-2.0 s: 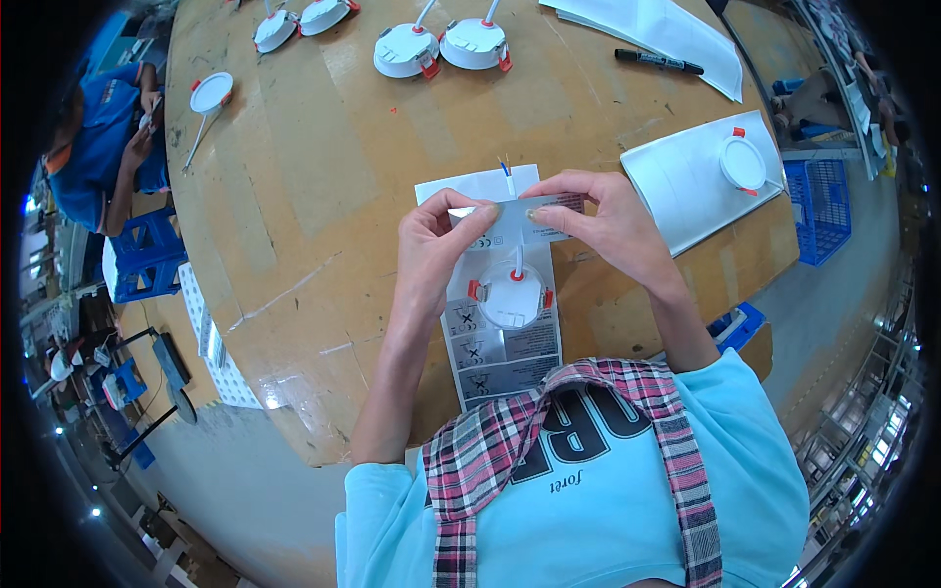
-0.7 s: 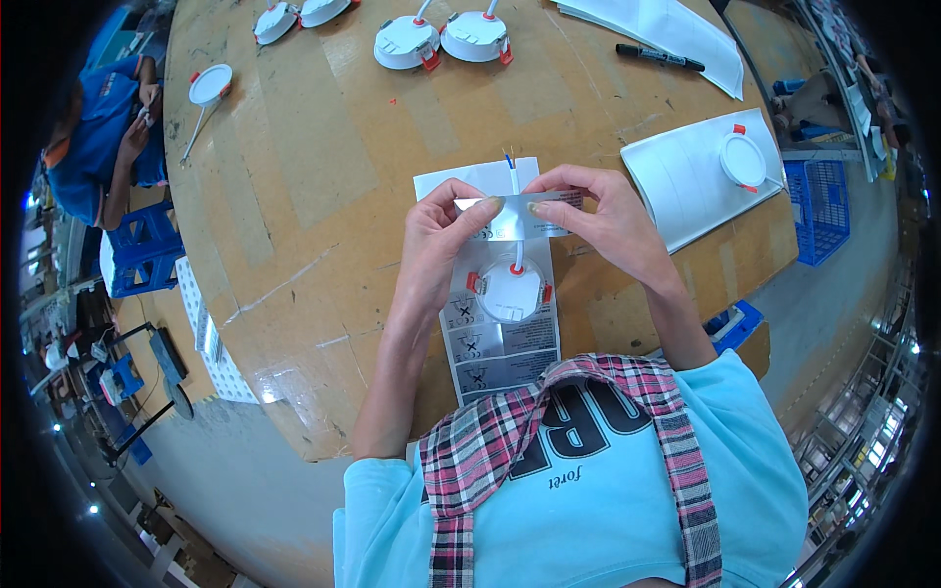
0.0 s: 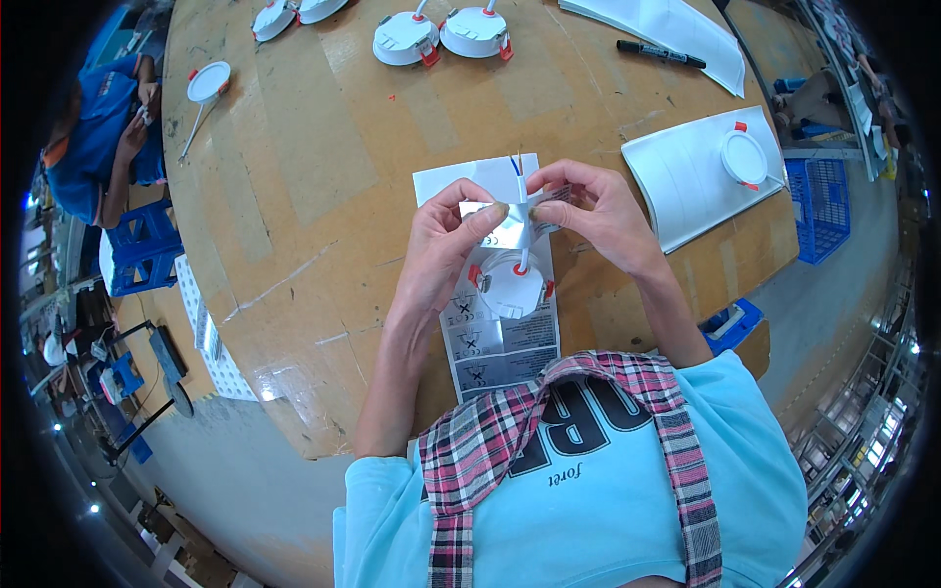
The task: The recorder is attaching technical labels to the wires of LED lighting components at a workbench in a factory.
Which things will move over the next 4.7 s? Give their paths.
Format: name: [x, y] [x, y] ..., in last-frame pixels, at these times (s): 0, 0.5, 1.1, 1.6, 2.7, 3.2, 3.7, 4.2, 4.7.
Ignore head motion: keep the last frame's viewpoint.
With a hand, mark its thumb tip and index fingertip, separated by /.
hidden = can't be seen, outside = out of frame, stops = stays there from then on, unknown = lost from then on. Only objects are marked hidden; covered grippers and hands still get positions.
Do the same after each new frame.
white round LED downlight with red clips and wire: [510, 287] [499, 287] [487, 293] [490, 288] [494, 261] [500, 263] [508, 269] [518, 270] [519, 270]
silver printed label: [515, 222] [511, 209] [513, 214] [516, 210] [526, 193] [537, 197] stops
left hand: [499, 211]/[494, 210] [517, 234]/[496, 196] [523, 223]/[507, 178] [512, 265]/[502, 252] [528, 255]/[523, 244] [535, 254]/[530, 246] [546, 260]/[535, 253] [546, 266]/[536, 239] [526, 192]/[530, 172]
right hand: [535, 213]/[525, 195] [539, 219]/[530, 195] [541, 220]/[536, 203] [551, 214]/[542, 197] [564, 209]/[585, 166] [565, 211]/[569, 177] [571, 202]/[575, 192] [568, 207]/[573, 196] [567, 215]/[572, 198]

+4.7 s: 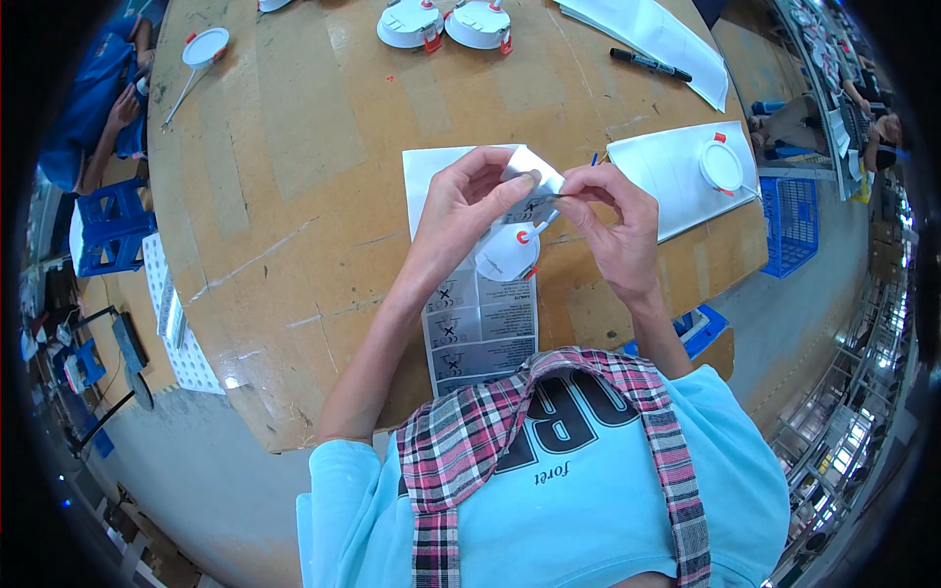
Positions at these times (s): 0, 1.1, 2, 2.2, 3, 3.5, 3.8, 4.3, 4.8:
silver printed label: [532, 188] [515, 182] [508, 178] [510, 176] [509, 173] [505, 180] stops
left hand: [519, 178]/[522, 160] [500, 178]/[509, 156] [498, 180]/[503, 153] [500, 180]/[505, 152] [469, 164]/[493, 146] [489, 172]/[496, 155] [471, 167]/[485, 159] [454, 154]/[483, 163] [484, 175]/[487, 160]
right hand: [558, 202]/[565, 186] [542, 179]/[549, 166] [531, 173]/[540, 163] [532, 172]/[541, 164] [535, 169]/[544, 162] [527, 174]/[538, 164] stops

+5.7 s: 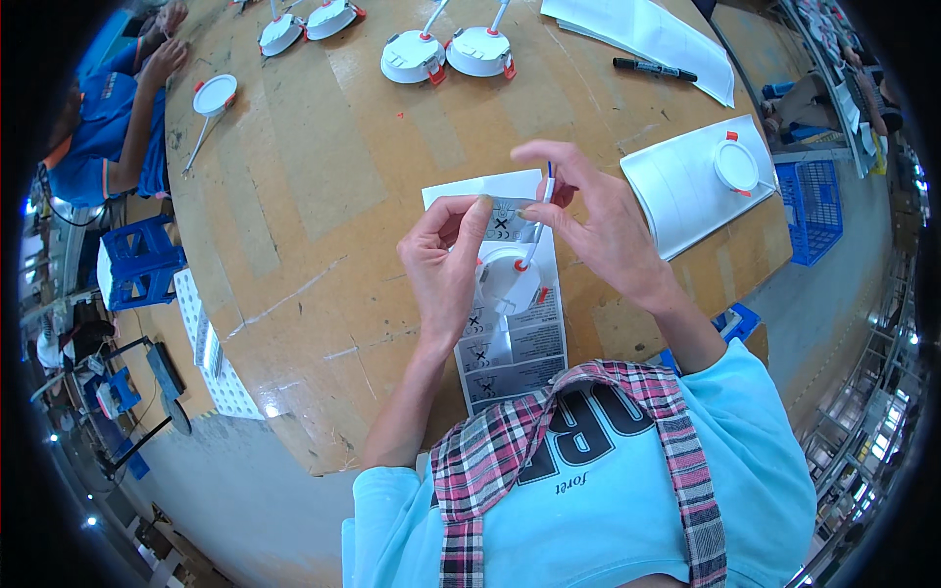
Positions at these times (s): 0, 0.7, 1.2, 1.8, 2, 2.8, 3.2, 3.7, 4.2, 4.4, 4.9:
white round LED downlight with red clips and wire: [509, 281] [512, 270] [509, 271] [507, 279] [508, 282] [500, 274] [486, 263] [498, 242] [513, 233] [515, 232] [519, 237]
silver printed label: [510, 219] [492, 192] [500, 201] [504, 217] [506, 217] [494, 195] [487, 184] [506, 165] [519, 160] [522, 160] [526, 169]
left hand: [481, 204]/[488, 206] [469, 189]/[478, 173] [484, 198]/[491, 200] [489, 203]/[496, 205] [486, 202]/[494, 202] [488, 201]/[498, 208] [457, 197]/[472, 204] [512, 241]/[470, 203] [541, 262]/[501, 205] [545, 261]/[505, 205] [549, 267]/[510, 207]
right hand: [531, 211]/[528, 173] [527, 203]/[527, 180] [528, 201]/[525, 202] [527, 206]/[524, 211] [529, 203]/[523, 208] [520, 198]/[516, 201] [507, 192]/[502, 195] [535, 163]/[531, 180] [554, 150]/[549, 176] [560, 144]/[551, 173] [557, 158]/[546, 174]

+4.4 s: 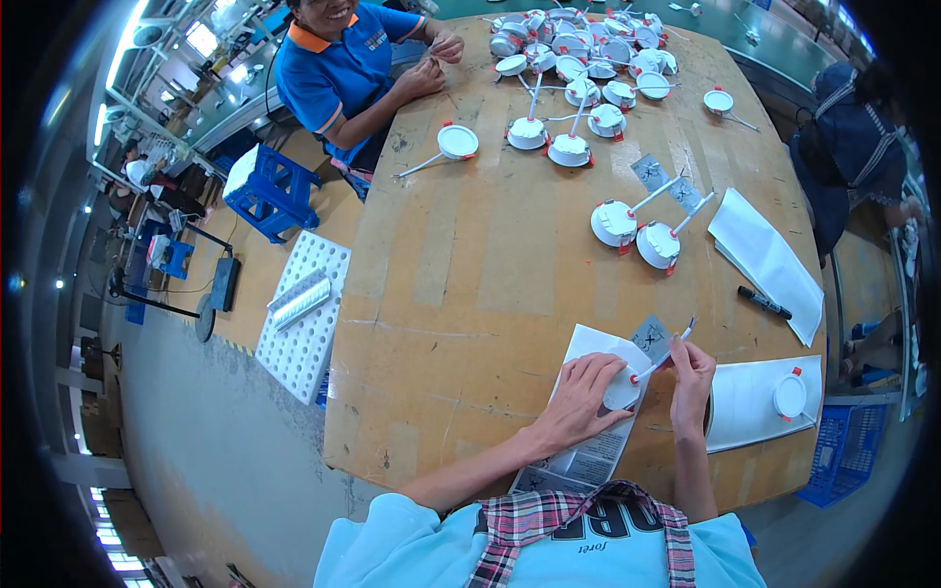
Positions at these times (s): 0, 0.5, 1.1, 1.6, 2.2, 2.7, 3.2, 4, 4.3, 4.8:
white round LED downlight with red clips and wire: [616, 385] [618, 390] [584, 273] [632, 187] stops
silver printed label: [651, 338] [651, 345] [600, 215] [630, 174] stops
white round LED downlight with red clips and wire: [526, 134] [526, 134] [526, 134] [526, 134] [526, 134] [526, 134] [526, 134] [514, 192] [560, 344] [580, 350]
left hand: [625, 416]/[622, 363] [626, 421]/[625, 367] [596, 297]/[587, 248] [583, 291]/[575, 269] [586, 345]/[583, 332] [567, 353]/[565, 335] [534, 346]/[536, 329] [522, 209]/[506, 169] [554, 374]/[561, 316] [572, 384]/[584, 323]
right hand: [678, 338]/[662, 355] [672, 347]/[659, 354] [713, 336]/[673, 332] [690, 336]/[664, 340] [655, 349]/[652, 345] [656, 353]/[656, 345] [591, 398]/[591, 393] [631, 364]/[627, 356] [617, 289]/[600, 278] [645, 253]/[623, 252]

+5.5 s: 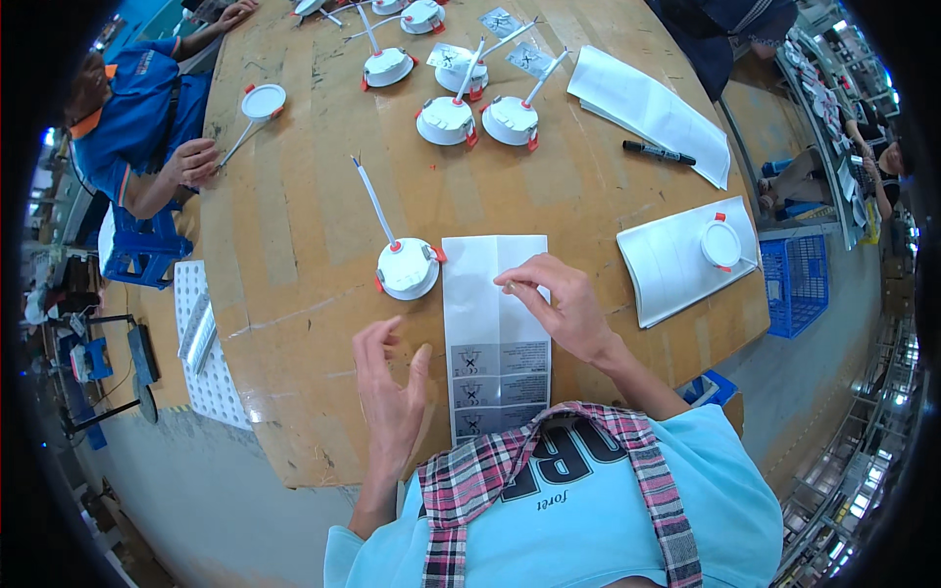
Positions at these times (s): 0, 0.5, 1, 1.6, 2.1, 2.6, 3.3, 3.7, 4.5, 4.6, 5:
silver printed label: [500, 359] [495, 356] [501, 358] [497, 356] [496, 362] [492, 364] [493, 366] [494, 365] [502, 366] [493, 357] [597, 276]
left hand: [426, 353]/[398, 321] [438, 347]/[435, 330] [450, 344]/[448, 333] [449, 335]/[459, 340] [446, 342]/[437, 309] [448, 354]/[425, 305] [447, 359]/[424, 308] [449, 351]/[437, 314] [455, 343]/[443, 310] [458, 341]/[445, 308] [455, 347]/[401, 293]
right hand: [514, 286]/[504, 280] [498, 333]/[492, 326] [497, 174]/[488, 163] [487, 348]/[479, 337] [473, 360]/[474, 347] [474, 361]/[483, 349] [476, 363]/[483, 353] [480, 365]/[486, 354] [492, 372]/[494, 363] [512, 356]/[520, 345] [588, 246]/[598, 236]

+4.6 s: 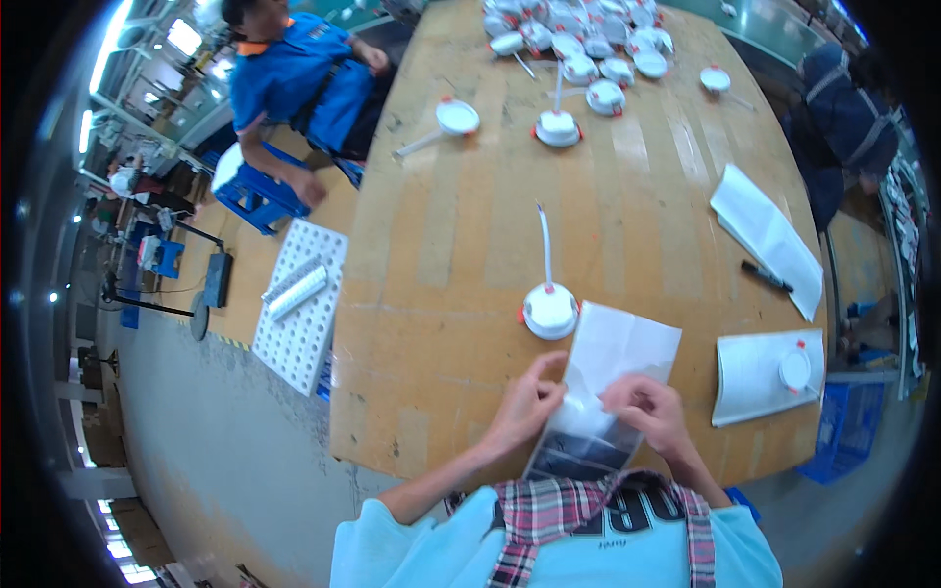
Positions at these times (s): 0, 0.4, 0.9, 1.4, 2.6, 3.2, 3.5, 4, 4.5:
silver printed label: [594, 409] [705, 365] [608, 377] [589, 326] [548, 237] [548, 236] [547, 236] [558, 236] [574, 227]
left hand: [566, 386]/[564, 355] [578, 386]/[552, 326] [602, 381]/[596, 374] [566, 328]/[565, 318] [524, 238]/[526, 239] [522, 237]/[526, 237] [520, 239]/[526, 238] [526, 264]/[516, 254] [565, 270]/[567, 260]
right hand: [615, 410]/[625, 403] [708, 336]/[717, 331] [608, 358]/[615, 302] [605, 325]/[604, 316] [562, 232]/[558, 225] [563, 230]/[556, 225] [562, 230]/[554, 224] [570, 229]/[563, 222] [596, 227]/[588, 218]

